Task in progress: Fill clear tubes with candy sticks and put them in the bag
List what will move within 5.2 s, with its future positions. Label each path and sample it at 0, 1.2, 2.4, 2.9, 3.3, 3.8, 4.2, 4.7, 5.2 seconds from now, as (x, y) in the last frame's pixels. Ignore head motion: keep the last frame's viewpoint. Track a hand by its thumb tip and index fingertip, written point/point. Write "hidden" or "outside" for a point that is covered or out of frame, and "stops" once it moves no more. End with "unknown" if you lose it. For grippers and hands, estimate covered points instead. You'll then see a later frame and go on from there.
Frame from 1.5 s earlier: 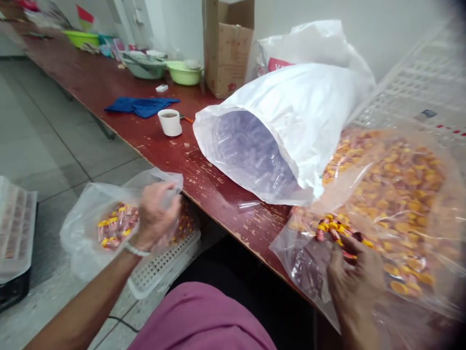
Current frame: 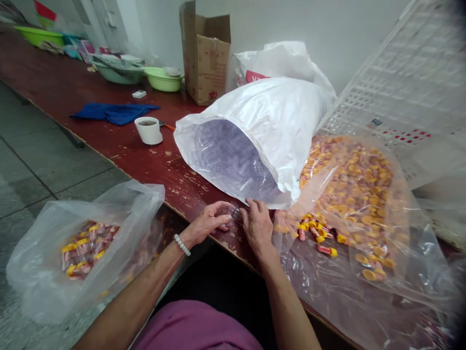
bunch of clear tubes: (230, 215) (226, 219) (258, 256) (255, 253) (265, 258) (263, 258) (257, 257) (266, 262) (257, 257)
striped candy stick with yellow cap: hidden hidden hidden hidden hidden hidden (302, 231) (278, 263) hidden
left hand: (232, 218)/(233, 210) (241, 230)/(233, 217) (270, 269)/(262, 256) (267, 267)/(261, 253) (282, 281)/(272, 266) (275, 277)/(266, 264) (271, 271)/(263, 261) (277, 280)/(273, 269) (272, 279)/(265, 270)
right hand: (244, 208)/(243, 203) (310, 240)/(305, 231) (298, 263)/(284, 250) (311, 231)/(309, 222) (277, 259)/(277, 253) (301, 255)/(290, 245) (302, 235)/(302, 229) (287, 271)/(277, 246) (279, 276)/(271, 246)

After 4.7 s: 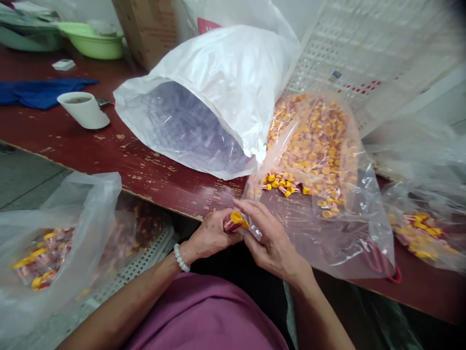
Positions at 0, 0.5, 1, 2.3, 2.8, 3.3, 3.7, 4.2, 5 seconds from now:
bunch of clear tubes: (232, 223) (227, 221) (221, 221) (198, 225) hidden hidden hidden hidden hidden
left hand: (245, 235)/(242, 227) (241, 236)/(235, 230) (231, 236)/(232, 227) (208, 224)/(211, 219) unknown
right hand: (249, 225)/(235, 205) (245, 231)/(234, 207) (215, 240)/(214, 208) (193, 248)/(208, 209) (223, 176)/(226, 169) (231, 169)/(228, 162) (227, 169)/(228, 161) (225, 188)/(224, 181) (224, 185)/(212, 179)

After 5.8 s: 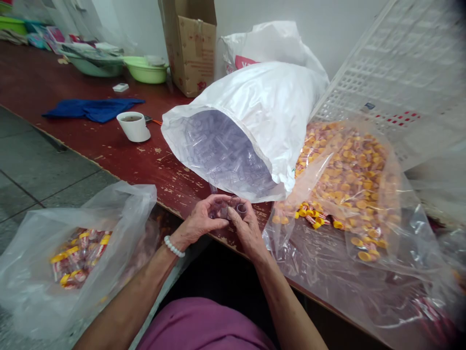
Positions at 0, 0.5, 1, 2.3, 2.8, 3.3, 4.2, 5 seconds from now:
bunch of clear tubes: (224, 210) (236, 219) (244, 231) (259, 249) (274, 257) (259, 249) stops
striped candy stick with yellow cap: hidden hidden hidden hidden hidden (333, 220) (281, 258) hidden
left hand: (229, 221)/(232, 201) (248, 231)/(243, 206) (258, 246)/(254, 214) (263, 267)/(270, 255) (270, 271)/(277, 258) (259, 264)/(266, 254) (260, 255)/(267, 248) (264, 271)/(264, 261)
right hand: (230, 209)/(232, 201) (268, 226)/(270, 206) (300, 220)/(297, 216) (318, 226)/(318, 224) (302, 270)/(290, 248) (320, 220)/(313, 213) (290, 258)/(281, 252) (278, 259)/(285, 223)

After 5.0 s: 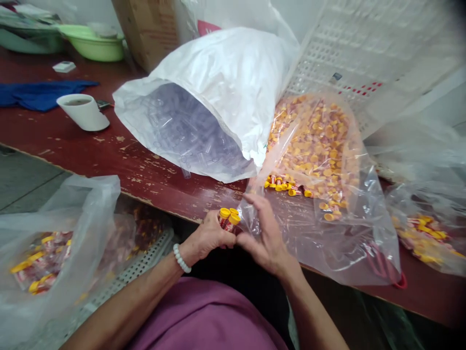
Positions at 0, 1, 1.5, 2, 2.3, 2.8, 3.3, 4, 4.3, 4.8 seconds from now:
bunch of clear tubes: (228, 221) (215, 227) (11, 221) (40, 242) hidden hidden hidden hidden hidden hidden
bunch of clear tubes: hidden hidden hidden hidden hidden hidden (186, 184) (221, 228) (216, 227) (227, 227)
striped candy stick with yellow cap: hidden hidden hidden hidden hidden hidden hidden (244, 211) (232, 220) hidden
left hand: (233, 241)/(233, 232) (226, 241)/(230, 230) (65, 215)/(50, 209) (53, 223)/(41, 215) (157, 180)/(170, 173) (179, 178)/(184, 174) (194, 190)/(194, 182) (220, 224)/(215, 219) (220, 222)/(219, 222) (229, 233)/(233, 231)
right hand: (240, 227)/(247, 194) (211, 246)/(218, 216) unknown

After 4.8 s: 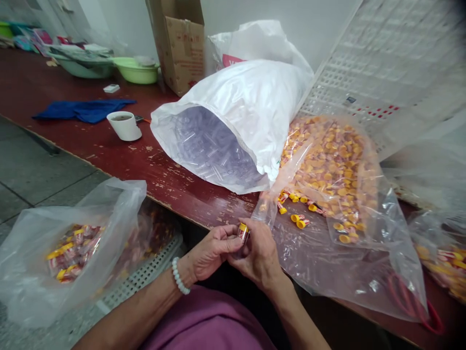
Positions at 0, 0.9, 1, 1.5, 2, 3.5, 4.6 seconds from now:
bunch of clear tubes: (242, 236) (203, 177) (204, 178) (187, 184) (187, 184) (193, 187) (207, 198)
left hand: (244, 242)/(248, 240) (206, 179)/(208, 172) (207, 179)/(208, 174) (199, 184)/(196, 181) (199, 184)/(197, 182) (187, 187)/(197, 185) (219, 209)/(220, 186)
right hand: (231, 247)/(238, 223) (218, 180)/(220, 175) (219, 180)/(220, 175) (219, 184)/(219, 178) (210, 187)/(209, 185) (210, 187)/(203, 182) (218, 198)/(221, 191)

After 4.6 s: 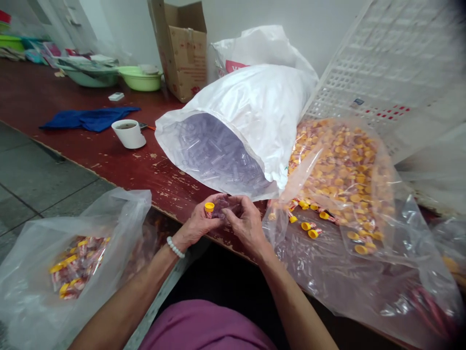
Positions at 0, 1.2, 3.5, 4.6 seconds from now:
bunch of clear tubes: (216, 209) (250, 242) (271, 258) (264, 251)
left hand: (229, 221)/(229, 196) (256, 257)/(267, 235) (265, 266)/(280, 254) (256, 267)/(268, 258)
right hand: (227, 209)/(230, 201) (299, 240)/(295, 230) (299, 222)/(305, 205) (314, 221)/(303, 207)

